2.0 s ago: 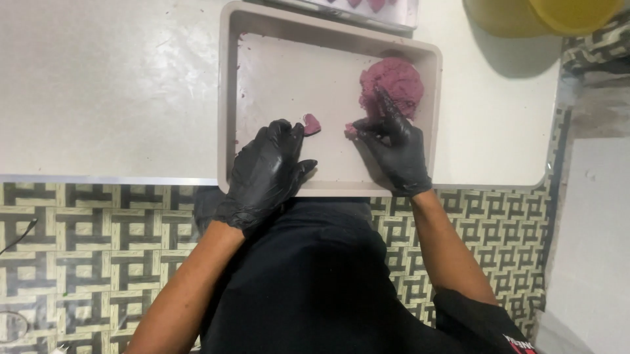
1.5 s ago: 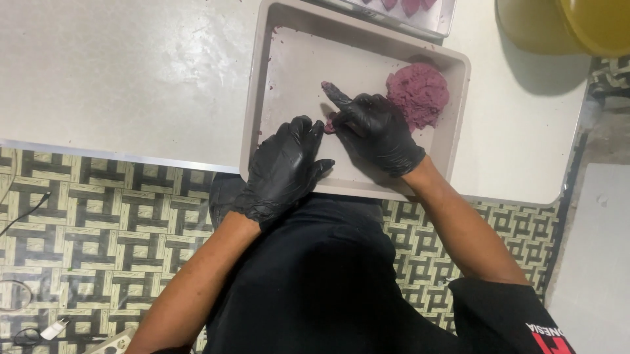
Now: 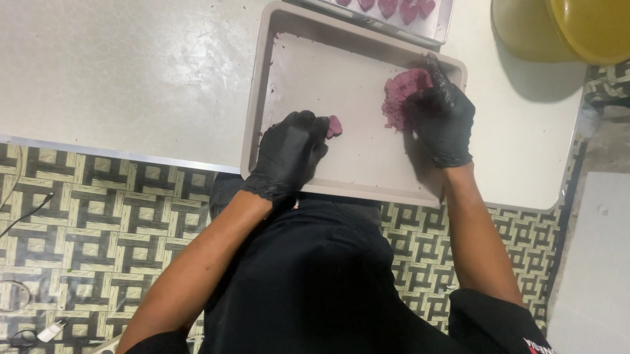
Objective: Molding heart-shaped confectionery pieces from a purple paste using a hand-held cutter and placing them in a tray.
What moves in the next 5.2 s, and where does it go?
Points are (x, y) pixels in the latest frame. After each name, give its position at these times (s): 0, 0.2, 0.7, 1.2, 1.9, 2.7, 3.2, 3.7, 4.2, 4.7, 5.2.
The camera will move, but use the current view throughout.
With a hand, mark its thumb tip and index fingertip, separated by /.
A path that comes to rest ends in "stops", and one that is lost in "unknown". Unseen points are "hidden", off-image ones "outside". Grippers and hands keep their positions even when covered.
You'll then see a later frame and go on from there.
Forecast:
left hand: (323, 149)/(326, 136) (330, 132)/(329, 135) (327, 128)/(327, 131) (316, 131)/(321, 134) (377, 89)/(378, 84) (320, 128)/(331, 106) (321, 136)/(323, 119) (322, 136)/(318, 128) (329, 131)/(325, 136) (327, 135)/(325, 138) (325, 136)/(323, 137)
right hand: (417, 102)/(417, 82) (415, 97)/(424, 62) (335, 133)/(341, 86) (331, 130)/(334, 85) (338, 130)/(338, 104) (343, 119)/(342, 97) (332, 126)/(331, 83) (332, 130)/(332, 84) (326, 142)/(344, 85) (342, 114)/(345, 107) (336, 120)/(334, 97)

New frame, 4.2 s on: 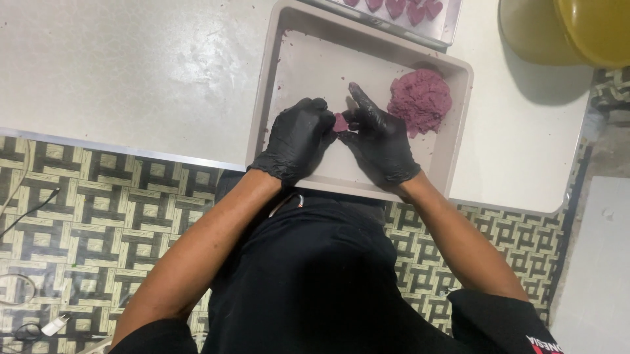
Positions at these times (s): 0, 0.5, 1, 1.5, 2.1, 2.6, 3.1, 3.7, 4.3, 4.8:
left hand: (334, 130)/(330, 135) (332, 135)/(330, 138) (330, 136)/(328, 137) (330, 133)/(328, 135) (323, 138)/(319, 136) (323, 141)/(320, 133) (323, 139)/(319, 132) (325, 136)/(325, 139) stops
right hand: (331, 141)/(350, 85) (347, 113)/(351, 107) (342, 120)/(340, 96) (339, 119)/(339, 76) (334, 126)/(346, 74) (332, 120)/(340, 76) (333, 115)/(339, 75) (336, 139)/(335, 110) (335, 138)/(331, 119) (337, 139)/(331, 115)

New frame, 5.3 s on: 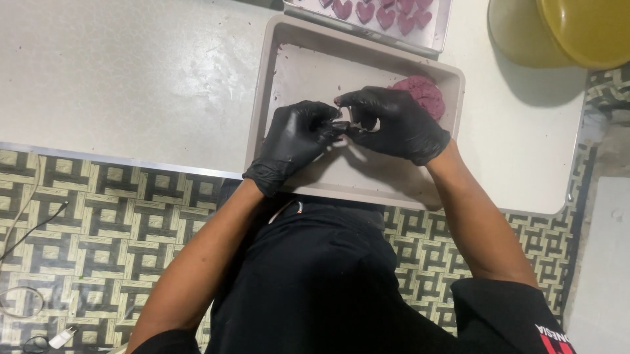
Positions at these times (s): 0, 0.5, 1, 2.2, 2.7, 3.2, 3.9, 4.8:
small metal heart cutter: (343, 120) (315, 103) (314, 102) (314, 101) (312, 99) (306, 86) outside hidden
heart-shaped purple paste piece: (333, 135) (330, 136) (327, 136) (433, 34) (415, 39) (419, 42) stops
metal tray of purple hearts: (369, 20) (369, 20) (369, 20) (369, 20) (369, 20) (369, 20) outside outside
left hand: (341, 131)/(340, 122) (317, 104)/(312, 105) (314, 105)/(311, 100) (311, 106)/(311, 96) (308, 105)/(309, 95) (301, 90)/(304, 80) outside outside
right hand: (347, 130)/(336, 102) (328, 148)/(320, 104) (331, 142)/(321, 113) (431, 24)/(444, 12) (419, 36)/outside (447, 25)/(457, 13) (434, 38)/(445, 18) (377, 7)/(376, 8)

